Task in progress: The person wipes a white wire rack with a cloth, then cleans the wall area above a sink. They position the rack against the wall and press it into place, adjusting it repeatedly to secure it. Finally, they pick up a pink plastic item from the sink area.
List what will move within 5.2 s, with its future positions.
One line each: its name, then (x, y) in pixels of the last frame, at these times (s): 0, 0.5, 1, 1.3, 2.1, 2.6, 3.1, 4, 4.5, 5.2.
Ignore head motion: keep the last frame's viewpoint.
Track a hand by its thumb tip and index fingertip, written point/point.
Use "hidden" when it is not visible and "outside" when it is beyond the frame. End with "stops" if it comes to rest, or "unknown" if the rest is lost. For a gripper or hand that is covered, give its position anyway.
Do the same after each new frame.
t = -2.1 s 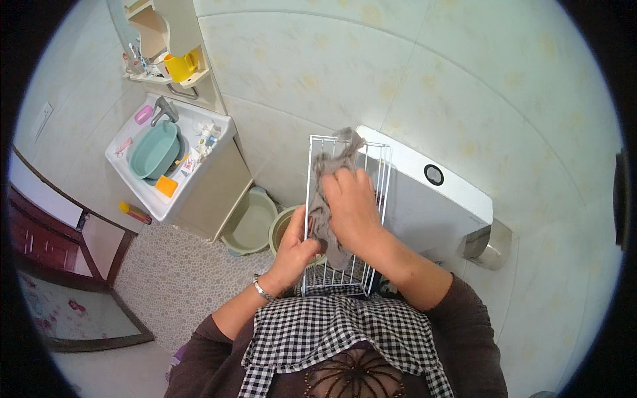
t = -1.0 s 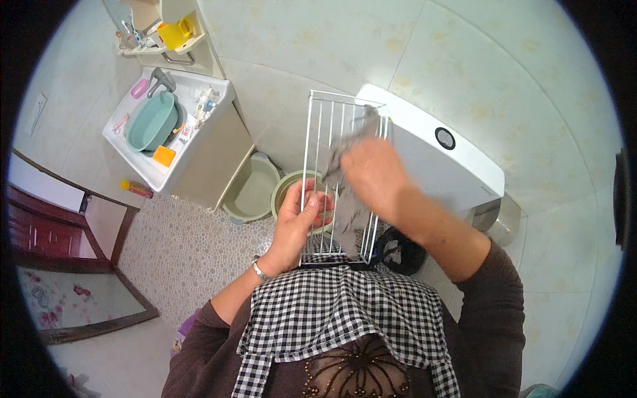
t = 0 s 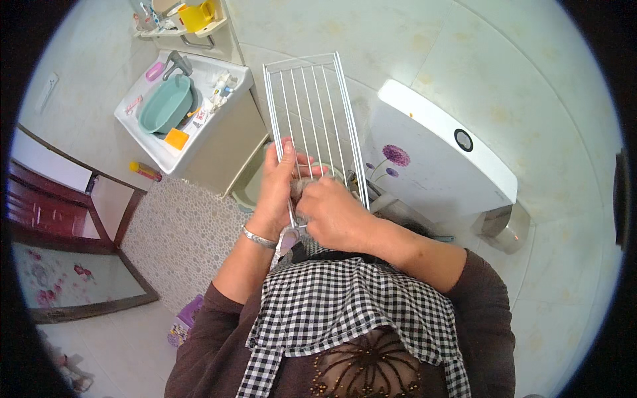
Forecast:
white wire rack: (317, 141) (331, 166) (328, 123) (251, 129) (248, 55) outside (214, 30) (204, 33) (210, 35) (208, 46)
gray cloth: (304, 191) (311, 218) (318, 210) (365, 208) (290, 149) (292, 73) outside outside outside outside
left hand: (292, 143)/(301, 142) (309, 176)/(307, 163) (300, 150)/(294, 125) (232, 149)/(220, 132) (197, 61)/(202, 58) (183, 5)/(186, 9) (182, 20)/(192, 17) (174, 25)/(183, 22) (179, 27)/(189, 24) (177, 38)/(183, 37)
right hand: (310, 219)/(307, 213) (317, 246)/(320, 237) (302, 190)/(312, 194) (384, 140)/(354, 153) (309, 97)/(313, 91) (307, 23)/(322, 16) outside outside outside outside

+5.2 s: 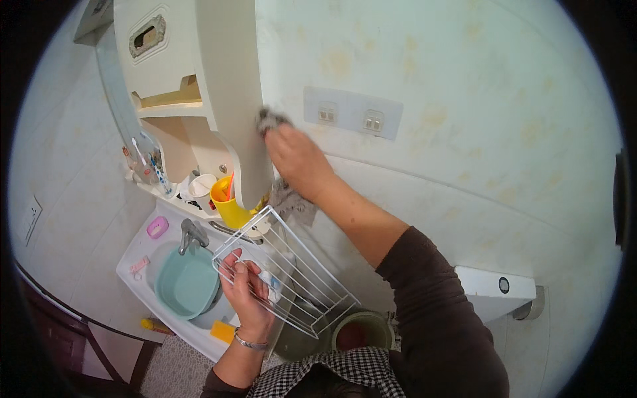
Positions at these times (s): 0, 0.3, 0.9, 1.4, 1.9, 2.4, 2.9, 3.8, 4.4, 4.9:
white wire rack: (289, 274) (292, 279) (294, 259) (304, 260) (315, 268) (342, 274) (330, 256) (343, 157) (354, 184) (360, 195)
gray cloth: (282, 164) (334, 227) (314, 170) (483, 217) (443, 226) (474, 253) (398, 333) (405, 256) (422, 267) (423, 277)
left hand: (240, 262)/(237, 250) (246, 264)/(244, 253) (242, 244)/(240, 235) (243, 243)/(245, 229) (249, 248)/(256, 233) (272, 243)/(290, 232) (257, 224)/(273, 215) (256, 163)/(266, 173) (295, 227)/(273, 166) (303, 224)/(277, 176)
right hand: (279, 161)/(271, 146) (338, 238)/(338, 236) (318, 185)/(309, 173) (480, 215)/(484, 202) (450, 206)/(448, 190) (502, 231)/(489, 216) (393, 314)/(401, 287) (412, 225)/(431, 195) (423, 248)/(432, 241) (426, 250)/(435, 247)

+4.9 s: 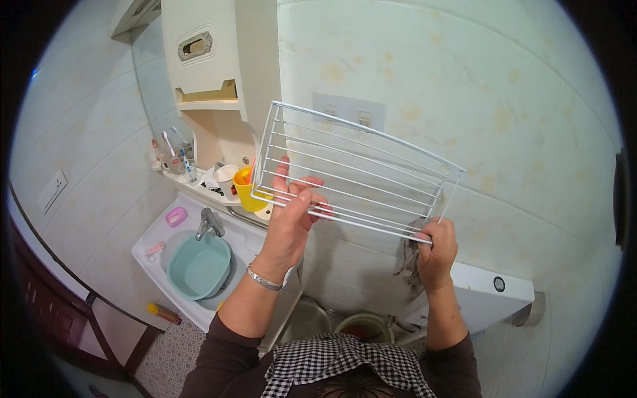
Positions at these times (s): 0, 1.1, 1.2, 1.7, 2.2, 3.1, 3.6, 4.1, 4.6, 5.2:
white wire rack: (353, 177) (346, 142) (347, 141) (349, 142) (341, 149) (346, 142) (341, 162) (353, 157) (372, 173) (366, 179)
gray cloth: (411, 257) (398, 230) (397, 227) (398, 235) (395, 253) (397, 238) (396, 250) (402, 249) (427, 244) (418, 260)
left hand: (305, 188)/(290, 160) (305, 174)/(303, 135) (307, 173)/(316, 136) (307, 172)/(327, 145) (297, 175)/(320, 145) (306, 165)/(322, 147) (305, 185)/(323, 166) (305, 182)/(315, 152) (309, 180)/(271, 146) (300, 196)/(286, 159)
right hand: (414, 233)/(422, 229) (399, 185)/(407, 183) (397, 183)/(408, 181) (397, 192)/(407, 191) (389, 198)/(399, 200) (389, 192)/(401, 196) (386, 213)/(397, 212) (401, 206)/(409, 207) (429, 232)/(441, 227) (426, 238)/(431, 230)

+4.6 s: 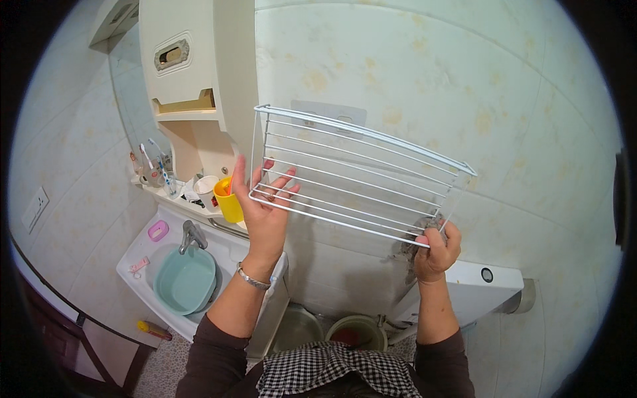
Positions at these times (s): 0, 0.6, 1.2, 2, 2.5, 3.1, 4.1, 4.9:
white wire rack: (353, 177) (348, 183) (349, 169) (336, 147) (344, 198) (345, 204) (347, 215) (350, 182)
gray cloth: (413, 244) (405, 260) (402, 254) (388, 231) (395, 238) (400, 243) (400, 253) (401, 252)
left hand: (291, 188)/(251, 156) (284, 205)/(267, 168) (299, 192)/(265, 166) (301, 181)/(291, 137) (313, 144)/(338, 124) (334, 134)/(335, 126) (338, 132)/(340, 130) (328, 181)/(335, 146)
right hand: (414, 232)/(425, 226) (411, 237)/(416, 230) (411, 224)/(414, 219) (391, 189)/(394, 185) (390, 218)/(398, 213) (397, 223)/(402, 219) (398, 232)/(404, 228) (417, 220)/(415, 218)

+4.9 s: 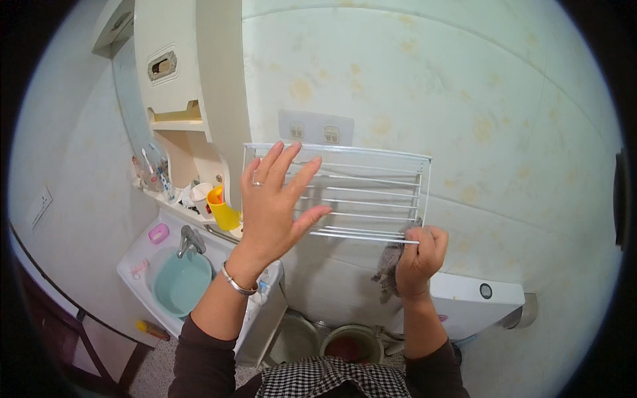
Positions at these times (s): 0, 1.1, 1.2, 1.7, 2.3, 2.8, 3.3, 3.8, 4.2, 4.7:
white wire rack: (338, 194) (314, 152) (316, 154) (310, 158) stops
gray cloth: (389, 269) (383, 232) (390, 226) (384, 217) (373, 224) (383, 220) (385, 223) (392, 223) (394, 224) (383, 225)
left hand: (311, 194)/(315, 159) (292, 113)/(286, 107) (293, 114)/(287, 108) (289, 117)/(285, 112) (292, 126)/(286, 120) (296, 172)/(276, 142) (295, 179)/(308, 154) (292, 180)/(312, 156) (290, 181)/(312, 158) (298, 176)/(311, 154)
right hand: (408, 235)/(406, 233) (376, 203)/(397, 175) (384, 192)/(407, 163) (372, 134)/(378, 130) (372, 146)/(377, 143) (372, 147)/(377, 145) (374, 140)/(381, 144) (376, 134)/(384, 140) (376, 133)/(384, 140) (370, 140)/(377, 140)

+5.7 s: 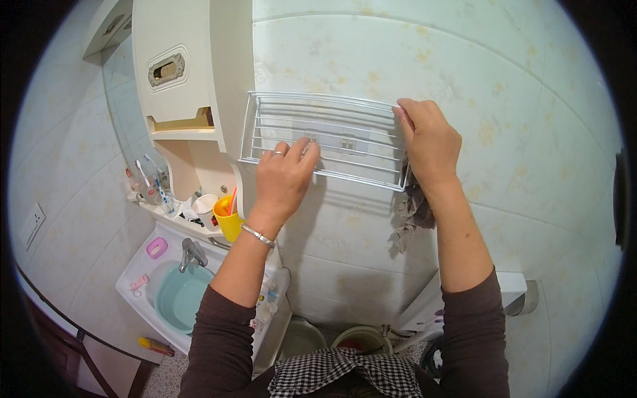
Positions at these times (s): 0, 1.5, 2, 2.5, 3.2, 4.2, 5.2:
white wire rack: (326, 139) (324, 161) (322, 178) (326, 173) (327, 173) (330, 167) (330, 172)
gray cloth: (412, 211) (406, 222) (408, 235) (408, 231) (406, 224) (407, 221) (412, 215)
left hand: (300, 169)/(313, 146) (291, 185)/(307, 172) (291, 193)/(303, 184) (310, 208)/(328, 173) (303, 147)/(304, 144) (305, 131)/(296, 121) (296, 138)/(289, 129)
right hand: (398, 110)/(403, 111) (395, 136)/(403, 143) (387, 152)/(397, 158) (390, 144)/(402, 154) (388, 141)/(398, 149) stops

